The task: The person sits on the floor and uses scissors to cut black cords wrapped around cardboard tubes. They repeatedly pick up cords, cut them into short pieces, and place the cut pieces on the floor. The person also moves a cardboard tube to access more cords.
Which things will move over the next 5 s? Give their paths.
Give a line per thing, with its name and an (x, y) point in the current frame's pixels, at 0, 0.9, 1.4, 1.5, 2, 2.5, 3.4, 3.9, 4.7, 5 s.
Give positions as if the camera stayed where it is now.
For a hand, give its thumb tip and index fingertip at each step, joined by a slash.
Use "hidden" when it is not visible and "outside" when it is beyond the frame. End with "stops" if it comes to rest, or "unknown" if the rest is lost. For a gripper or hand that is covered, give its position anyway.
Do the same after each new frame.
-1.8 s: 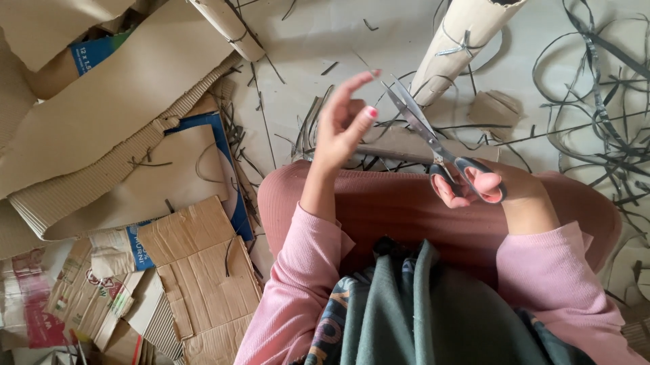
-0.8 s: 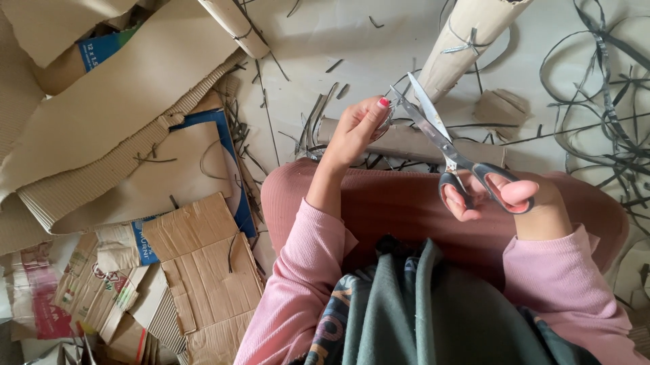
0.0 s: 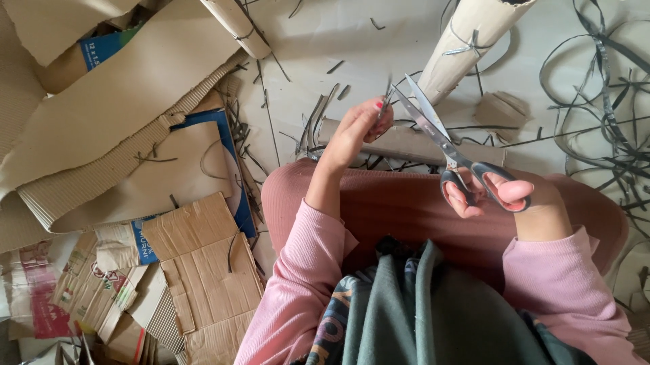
black-handled scissors: (450, 152) (441, 149) (439, 147) (439, 146) (455, 139) (472, 135) (472, 98) (433, 127) (412, 131) (411, 140)
bunch of black cord: (387, 101) (390, 107) (404, 115) (402, 115) (388, 98) (345, 92) (428, 149) (335, 81) (328, 83) (325, 84)
left hand: (377, 104)/(375, 127) (382, 137)/(378, 127) (396, 145)/(397, 140) (395, 143)/(396, 138) (399, 121)/(382, 123) (345, 92)/(362, 106) (421, 166)/(432, 176) (323, 79)/(330, 78) (310, 79)/(319, 76) (328, 79)/(339, 73)
right hand: (519, 198)/(469, 202) (492, 172)/(469, 191) (519, 173)/(446, 195) (513, 173)/(452, 191) (507, 180)/(474, 189) (495, 181)/(481, 186) (429, 112)/(439, 113) (441, 178)/(419, 171) (450, 151)/(415, 177) (451, 160)/(414, 185)

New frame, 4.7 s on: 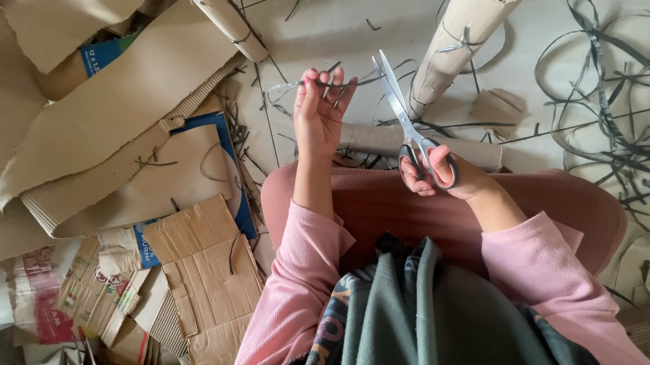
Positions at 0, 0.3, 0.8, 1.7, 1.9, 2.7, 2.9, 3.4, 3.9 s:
black-handled scissors: (409, 130) (409, 138) (400, 161) (426, 135) (425, 138) (536, 101) (525, 89) (404, 189) (456, 149)
bunch of black cord: (325, 84) (323, 85) (354, 98) (348, 95) (366, 103) (411, 120) (353, 81) (303, 97) (321, 89)
left hand: (307, 80)/(316, 77) (325, 80)/(336, 74) (368, 104)/(377, 87) (358, 87)/(373, 94) (376, 98)/(389, 102) (402, 131)/(413, 140) (356, 89)/(373, 97) (280, 87)/(293, 80) (310, 79)/(328, 78)
right hand: (447, 148)/(413, 175) (448, 157)/(412, 183) (458, 173)/(418, 205) (423, 182)/(428, 178) (394, 157)/(410, 147) (469, 101)/(471, 102) (456, 114)/(461, 117) (418, 214)/(421, 211) (466, 168)/(474, 160)

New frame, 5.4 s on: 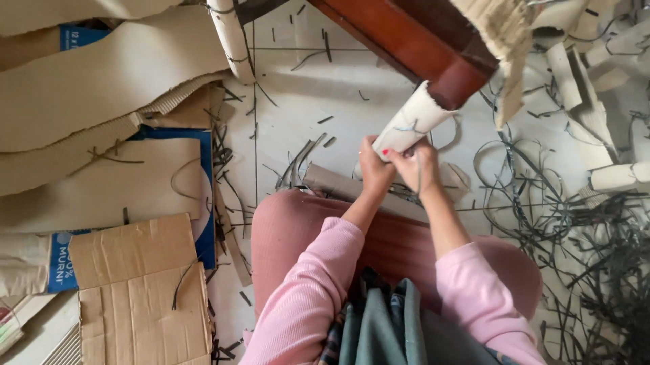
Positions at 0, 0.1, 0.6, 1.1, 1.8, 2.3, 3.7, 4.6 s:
bunch of black cord: (417, 172) (396, 167) (435, 135) (442, 115) (451, 87) (493, 143) (415, 190) hidden
wooden stool wrapped in cardboard: (401, 41) (388, 35) (368, 16) (349, 16) (366, 32) (437, 64) (329, 37) (329, 37)
rolled cardboard sheet: (350, 190) (350, 190) (350, 190) (350, 190) (350, 190) (350, 190) (350, 190) (324, 192)
left hand: (399, 152)/(381, 135) (382, 148)/(363, 136) (348, 144)/(325, 117) (354, 144)/(327, 140) (331, 134)/(298, 128) (311, 117)/(289, 107) (376, 187)/(372, 163) (322, 199)/(337, 179)
right hand: (391, 148)/(407, 141) (369, 148)/(386, 141) (445, 102)/(439, 109) (470, 15)/(467, 13) (478, 62)/(471, 49) (495, 128)/(500, 122) (417, 195)/(415, 187) (394, 218)/(383, 215)

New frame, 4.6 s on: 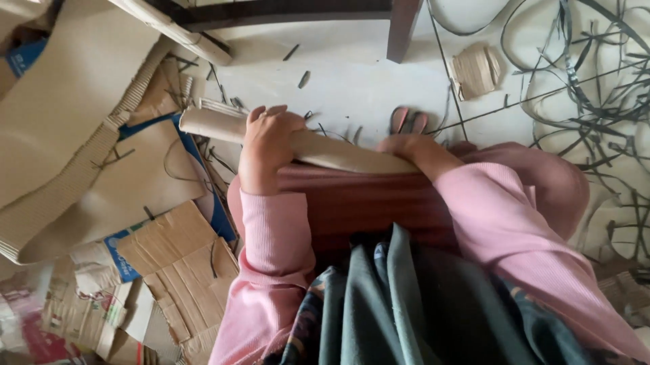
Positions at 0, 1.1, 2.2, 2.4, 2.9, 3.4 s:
rolled cardboard sheet: (300, 145) outside outside outside outside outside
left hand: (292, 158)/(302, 131) (378, 46)/(369, 17) (405, 41)/(392, 28) (409, 32)/(399, 37) (373, 20)/(375, 28) (372, 10)/(367, 10)
right hand: (388, 149)/(378, 148) (445, 28)/(464, 10) (454, 19)/(470, 10) (471, 18)/(486, 6) (445, 7)/outside (397, 18)/outside

